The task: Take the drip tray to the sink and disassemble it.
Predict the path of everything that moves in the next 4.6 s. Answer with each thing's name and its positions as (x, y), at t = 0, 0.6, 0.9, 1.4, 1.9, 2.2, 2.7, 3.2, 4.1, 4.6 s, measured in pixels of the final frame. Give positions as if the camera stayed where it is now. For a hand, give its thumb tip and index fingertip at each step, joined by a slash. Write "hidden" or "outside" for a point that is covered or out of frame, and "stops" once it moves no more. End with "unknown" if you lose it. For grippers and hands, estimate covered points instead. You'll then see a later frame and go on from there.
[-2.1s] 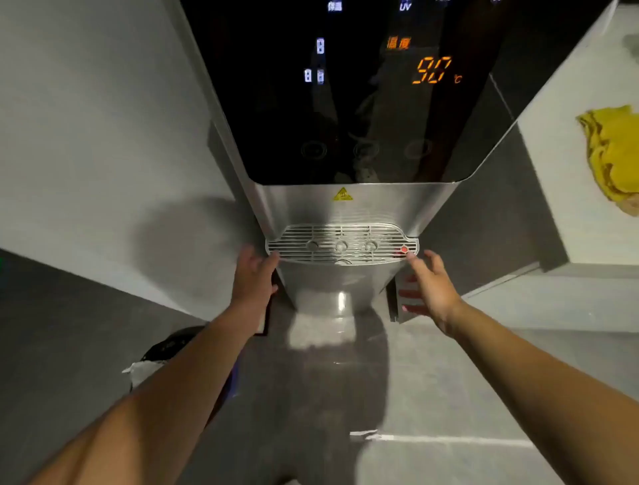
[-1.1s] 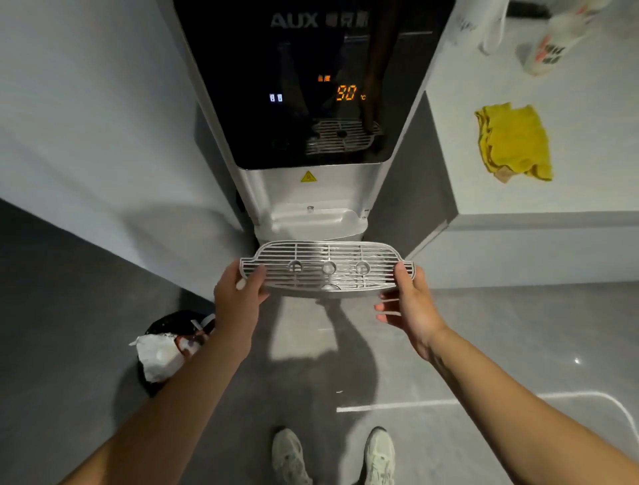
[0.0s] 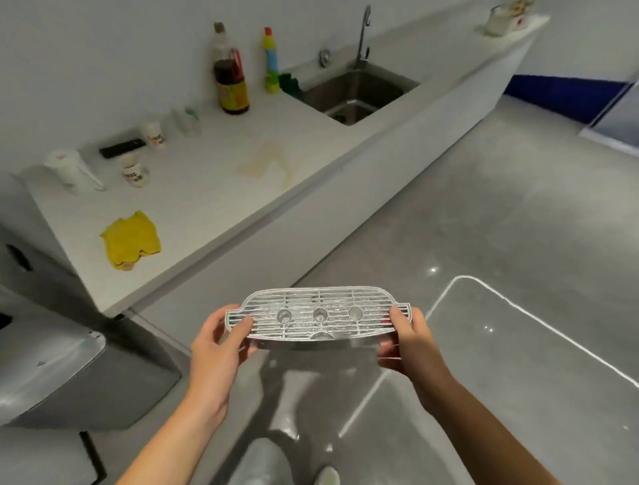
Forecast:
grey drip tray base: (319, 326) (429, 196) (437, 150) (431, 98) (402, 70) (388, 58) (374, 51) (362, 60) (354, 64) (350, 74)
slotted drip tray grid: (319, 314) (432, 187) (438, 144) (431, 94) (401, 67) (387, 55) (372, 48) (363, 50) (366, 35) (380, 55)
left hand: (248, 320)/(245, 309) (382, 178)/(381, 171) (397, 138)/(394, 131) (395, 99)/(394, 92) (374, 69)/(364, 69) (363, 67)/(359, 67) (366, 53)/(356, 63) (355, 60)/(346, 67) (348, 67)/(340, 71) (347, 72)/(335, 79)
right hand: (391, 308)/(383, 317) (488, 194)/(478, 202) (486, 148)/(478, 156) (469, 91)/(463, 95) (431, 62)/(426, 67) (413, 43)/(408, 48) (389, 39)/(385, 40) (371, 47)/(364, 49) (371, 42)/(372, 40) (383, 61)/(386, 61)

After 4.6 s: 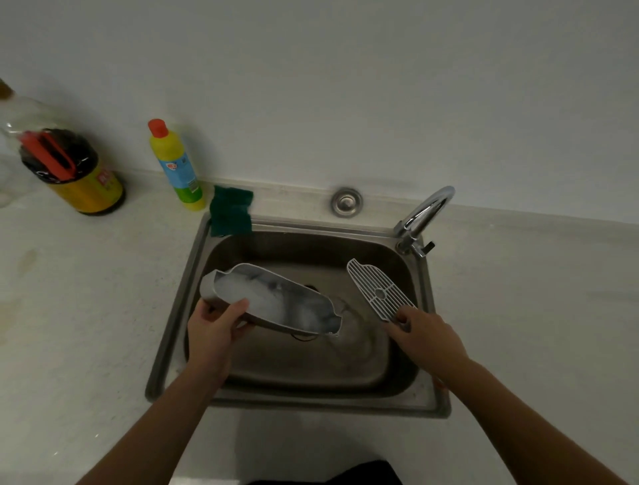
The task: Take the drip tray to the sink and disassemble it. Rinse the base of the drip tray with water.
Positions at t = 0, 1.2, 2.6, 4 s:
grey drip tray base: (274, 300) (351, 282) (331, 294) (336, 275)
slotted drip tray grid: (392, 305) (472, 325) (475, 303) (475, 303)
left hand: (243, 303)/(227, 289) (353, 312)/(330, 269) (295, 303)/(287, 299) (305, 269)/(291, 263)
right hand: (383, 323)/(393, 329) (435, 325)/(451, 341) (432, 250)/(429, 242) (429, 254)/(420, 258)

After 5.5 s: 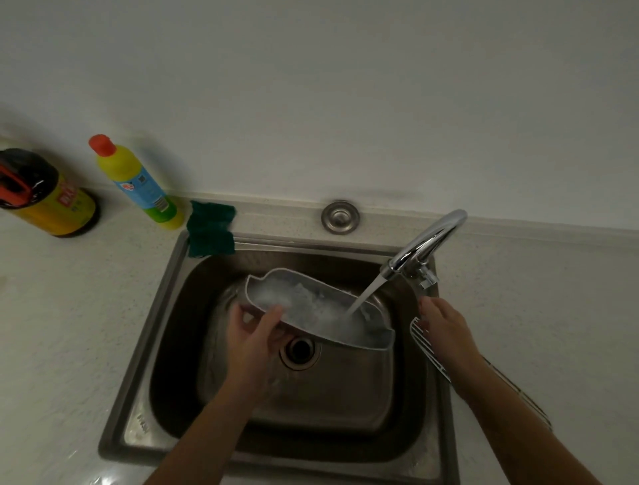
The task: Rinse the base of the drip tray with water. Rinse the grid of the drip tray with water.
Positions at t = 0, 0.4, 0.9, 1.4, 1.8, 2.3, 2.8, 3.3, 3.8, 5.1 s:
grey drip tray base: (316, 312) (311, 305) (313, 322) (331, 322) (333, 307) (323, 309) (327, 321) (284, 330) (268, 329) (120, 299)
slotted drip tray grid: (439, 358) (439, 358) (439, 358) (439, 358) (439, 358) (439, 358) (439, 358) (439, 358) (439, 358) (234, 434)
left hand: (281, 308)/(263, 291) (302, 337)/(294, 280) (268, 332)/(264, 317) (267, 346)/(273, 332) (247, 314)/(256, 296) (241, 325)/(248, 311) (249, 316)/(251, 319) (266, 346)/(251, 309) (260, 376)/(257, 315) (98, 364)/(57, 356)
right hand: (422, 298)/(410, 305) (399, 304)/(399, 293) (384, 308)/(385, 318) (392, 312)/(388, 296) (415, 305)/(414, 287) (406, 293)/(405, 281) (392, 336)/(398, 310) (413, 303)/(406, 280) (419, 306)/(422, 283) (295, 404)/(318, 333)

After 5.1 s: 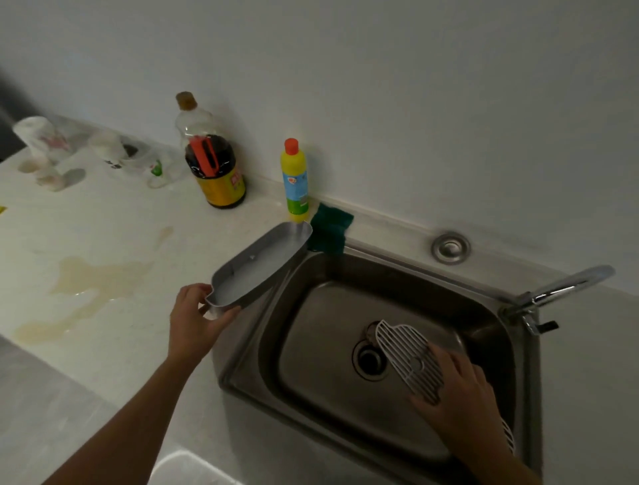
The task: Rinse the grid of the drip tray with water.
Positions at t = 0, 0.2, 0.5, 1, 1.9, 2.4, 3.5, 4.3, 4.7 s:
grey drip tray base: (260, 266) (252, 267) (230, 261) stops
slotted drip tray grid: (431, 378) (417, 366) (394, 352) (396, 346) (472, 327) (475, 318) (440, 323) (500, 329) (498, 328)
left hand: (238, 312)/(217, 295) (223, 311)/(204, 308) (217, 307)/(195, 306) (322, 302)/(320, 301) (383, 307)/(392, 306) (385, 305)/(395, 304) (342, 311)/(350, 309) (393, 313)/(399, 309) (413, 299)/(415, 291)
right hand: (400, 397)/(429, 343) (393, 391)/(422, 336) (377, 379)/(401, 326) (375, 369)/(392, 315) (552, 327)/(548, 343) (537, 340)/(523, 346) (499, 334)/(494, 334) (574, 362)/(575, 349) (534, 368)/(527, 360)

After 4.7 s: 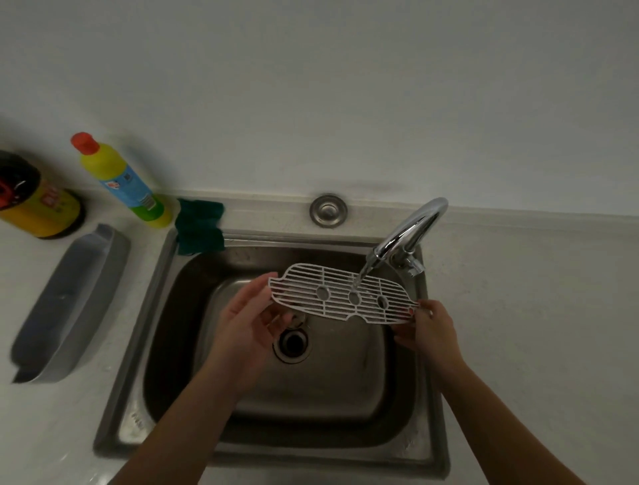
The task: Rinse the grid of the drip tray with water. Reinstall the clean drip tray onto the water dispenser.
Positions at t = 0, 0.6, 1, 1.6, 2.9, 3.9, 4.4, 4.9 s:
grey drip tray base: (71, 304) (71, 304) (71, 304) (71, 304) (71, 304) (74, 304) (62, 315) (72, 314)
slotted drip tray grid: (349, 296) (373, 296) (352, 297) (255, 307) (192, 368) (67, 298) (56, 308) (67, 309)
faucet lever handle: (417, 270) hidden hidden (413, 265) (434, 287) hidden hidden hidden
left hand: (270, 289)/(278, 277) (317, 322)/(320, 315) (278, 309)/(283, 301) (221, 310)/(216, 295) (130, 466)/(90, 442) (55, 369)/(21, 371) outside outside
right hand: (418, 308)/(412, 302) (440, 274)/(433, 271) (443, 291)/(437, 284) (398, 283)/(393, 273) (264, 346)/(257, 293) (111, 260)/(91, 234) (106, 292)/(113, 263) (114, 271)/(121, 258)

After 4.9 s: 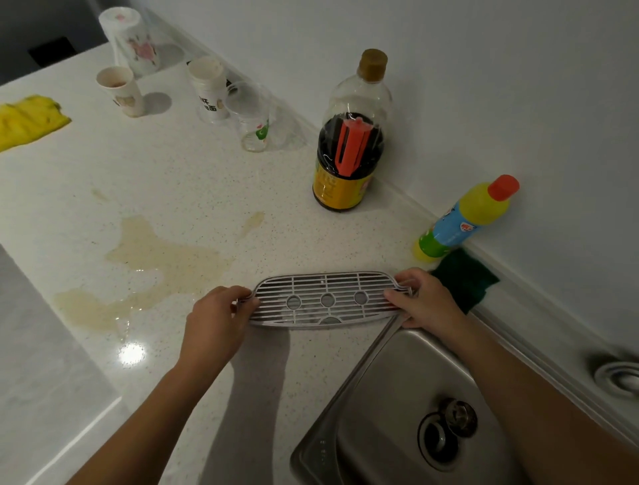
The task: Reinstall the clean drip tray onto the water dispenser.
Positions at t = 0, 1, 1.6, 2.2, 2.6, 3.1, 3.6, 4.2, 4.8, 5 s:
grey drip tray base: (329, 306) outside outside outside outside outside outside outside outside outside
slotted drip tray grid: (329, 299) outside outside outside outside outside outside outside outside outside
left hand: (253, 297)/(250, 291) outside outside outside outside outside outside outside outside outside
right hand: (384, 291)/(391, 280) outside/(316, 472) outside outside outside outside outside outside (12, 139)/(22, 146) (20, 137)/(32, 145)

